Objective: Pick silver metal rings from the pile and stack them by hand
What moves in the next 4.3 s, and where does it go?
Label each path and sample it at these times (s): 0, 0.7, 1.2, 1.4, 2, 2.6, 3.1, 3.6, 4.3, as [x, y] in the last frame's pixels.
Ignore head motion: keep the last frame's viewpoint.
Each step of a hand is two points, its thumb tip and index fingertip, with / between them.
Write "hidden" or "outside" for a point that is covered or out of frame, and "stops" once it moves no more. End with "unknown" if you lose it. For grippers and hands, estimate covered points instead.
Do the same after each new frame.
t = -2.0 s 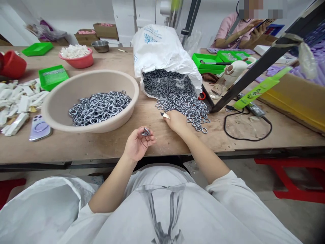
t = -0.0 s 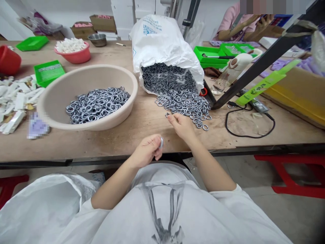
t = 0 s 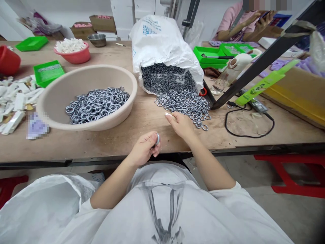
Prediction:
small white-handled trimming knife: [169, 115] [164, 121] [163, 127] [165, 130] [159, 136] [174, 116] [173, 118] [165, 128] [170, 131]
bunch of silver rings: [157, 140] [156, 132] [153, 140] [152, 136] [154, 137] [149, 138] [152, 146] [155, 131] [156, 129]
left hand: [159, 135]/[158, 147] [157, 126]/[157, 132] [158, 127]/[155, 136] [156, 126]/[153, 137] [158, 129]/[153, 137] [154, 127]/[155, 131] [160, 123]/[157, 128] [155, 124]/[156, 132] [153, 125]/[154, 132]
right hand: [165, 116]/[169, 121] [157, 122]/[158, 129] [157, 129]/[156, 129] [160, 131]/[160, 136] [155, 139]/[164, 145] [171, 120]/[174, 117] [166, 117]/[166, 123] [156, 132]/[159, 126] [159, 130]/[159, 123]

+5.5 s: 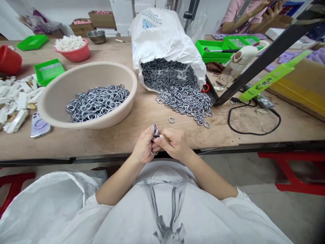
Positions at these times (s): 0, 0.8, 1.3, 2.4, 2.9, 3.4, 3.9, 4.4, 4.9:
small white-handled trimming knife: [159, 137] [166, 125] [173, 115] [160, 134] [160, 133] [167, 94] [166, 112] [178, 111] [174, 127]
bunch of silver rings: [154, 138] [163, 144] hidden hidden hidden hidden hidden hidden hidden
bunch of silver rings: hidden hidden hidden [157, 129] [158, 130] [156, 133] [147, 131] hidden hidden
left hand: [159, 127]/[157, 137] [164, 137]/[161, 147] [101, 96]/[96, 105] [158, 124]/[155, 135] [160, 127]/[156, 137] [158, 130]/[159, 131] [154, 119]/[152, 122] [156, 108]/[155, 110] [169, 134]/[168, 131]
right hand: [156, 135]/[166, 141] [165, 125]/[176, 135] [171, 118]/[173, 116] [157, 138]/[161, 140] [157, 136]/[164, 142] [160, 98]/[168, 89] [162, 115]/[162, 110] [176, 112]/[174, 108] [165, 129]/[161, 132]

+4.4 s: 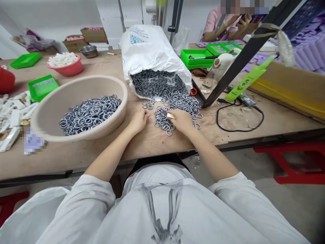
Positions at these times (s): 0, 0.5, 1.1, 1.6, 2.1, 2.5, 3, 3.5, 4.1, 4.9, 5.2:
small white-handled trimming knife: [170, 116] [165, 132] [157, 140] [170, 131] [167, 134] [164, 134] [159, 140] [169, 129] [160, 137] [158, 137] [163, 128]
bunch of silver rings: hidden hidden [154, 137] [148, 141] [157, 137] [154, 142] [157, 145] [149, 141] [154, 144] [153, 142] [147, 143]
left hand: [149, 115]/[148, 116] [160, 139]/[160, 136] [155, 133]/[151, 143] [151, 134]/[152, 138] [159, 133]/[158, 139] [155, 134]/[153, 147] [158, 140]/[156, 151] [154, 135]/[155, 133] [157, 134]/[156, 143] [154, 138]/[152, 148] [149, 136]/[150, 141]
right hand: [168, 117]/[166, 113] [155, 135]/[153, 137] [154, 144]/[161, 149] [165, 134]/[169, 132] [161, 134]/[162, 138] [162, 135]/[163, 142] [160, 137]/[168, 146] [162, 130]/[163, 134] [155, 140]/[154, 136] [157, 136]/[164, 145] [161, 130]/[164, 128]

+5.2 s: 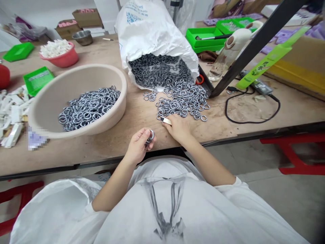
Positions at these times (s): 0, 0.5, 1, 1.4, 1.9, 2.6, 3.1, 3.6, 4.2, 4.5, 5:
small white-handled trimming knife: [166, 121] [166, 126] [159, 134] [166, 118] [168, 121] [158, 135] [161, 117] [159, 123] [166, 123] [162, 130] [164, 126]
bunch of silver rings: [150, 138] [158, 135] [153, 138] [159, 144] [148, 136] [153, 138] [149, 139] [143, 136] [153, 136] [152, 140] [153, 137]
single silver ring: hidden [161, 125] [160, 125] [160, 125] [159, 122] [154, 131] hidden hidden hidden hidden hidden
left hand: [151, 130]/[152, 135] [160, 128]/[159, 137] [153, 126]/[154, 140] [160, 134]/[156, 148] [151, 127]/[153, 128] [155, 129]/[153, 138] [153, 130]/[155, 138] [144, 122]/[144, 130] [154, 126]/[155, 135] [154, 128]/[156, 136] [156, 128]/[155, 138]
right hand: [164, 123]/[167, 121] [158, 126]/[160, 132] [157, 136]/[161, 142] [163, 122]/[167, 132] [158, 120]/[161, 126] [156, 138]/[164, 144] [159, 120]/[161, 117] [160, 125]/[161, 123] [158, 123]/[159, 124] [155, 138]/[152, 129] [160, 129]/[160, 131]

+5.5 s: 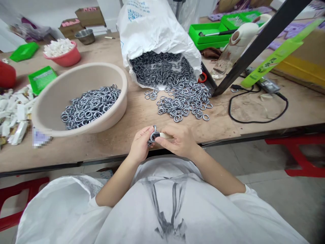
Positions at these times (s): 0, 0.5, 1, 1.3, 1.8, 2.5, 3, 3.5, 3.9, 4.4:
small white-handled trimming knife: [162, 136] [162, 123] [166, 125] [165, 126] [167, 124] [159, 135] [161, 111] [161, 119] [159, 125] [157, 135]
bunch of silver rings: [153, 137] [155, 138] [150, 137] [156, 139] [158, 139] [153, 136] [142, 137] [150, 135] [152, 142] [151, 140]
left hand: [155, 127]/[154, 136] [158, 130]/[156, 141] [146, 123]/[156, 131] [158, 129]/[161, 137] [160, 130]/[160, 138] [157, 127]/[154, 136] [146, 127]/[146, 129] [149, 119]/[156, 128] [157, 127]/[156, 134] [155, 133]/[152, 138]
right hand: [156, 138]/[162, 140] [162, 125]/[168, 132] [157, 132]/[161, 131] [157, 129]/[159, 130] [160, 124]/[159, 128] [155, 137]/[162, 143] [159, 115]/[161, 111] [154, 121]/[154, 125] [151, 130]/[153, 129] [155, 138]/[166, 143]

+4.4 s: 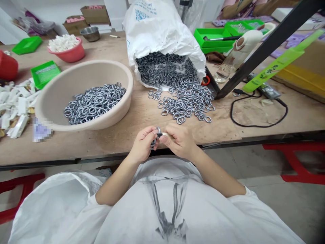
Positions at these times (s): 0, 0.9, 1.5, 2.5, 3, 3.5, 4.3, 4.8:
small white-handled trimming knife: [162, 134] [168, 108] [164, 126] [182, 121] [174, 123] [168, 132] [164, 136] [186, 119]
bunch of silver rings: [154, 139] [145, 134] [155, 141] [149, 137] [156, 141] [157, 143] [155, 143] [107, 155]
left hand: [159, 131]/[156, 137] [146, 123]/[149, 125] [161, 125]/[157, 134] [152, 125]/[153, 124] [162, 127]/[160, 130] [162, 128]/[162, 135] [162, 130]/[158, 139] [112, 145]/[110, 155]
right hand: [160, 137]/[170, 143] [165, 111]/[164, 114] [157, 128]/[158, 127] [180, 123]/[182, 122] [164, 125]/[167, 129] [157, 138]/[159, 127] [160, 138]/[169, 143] [179, 121]/[184, 120]

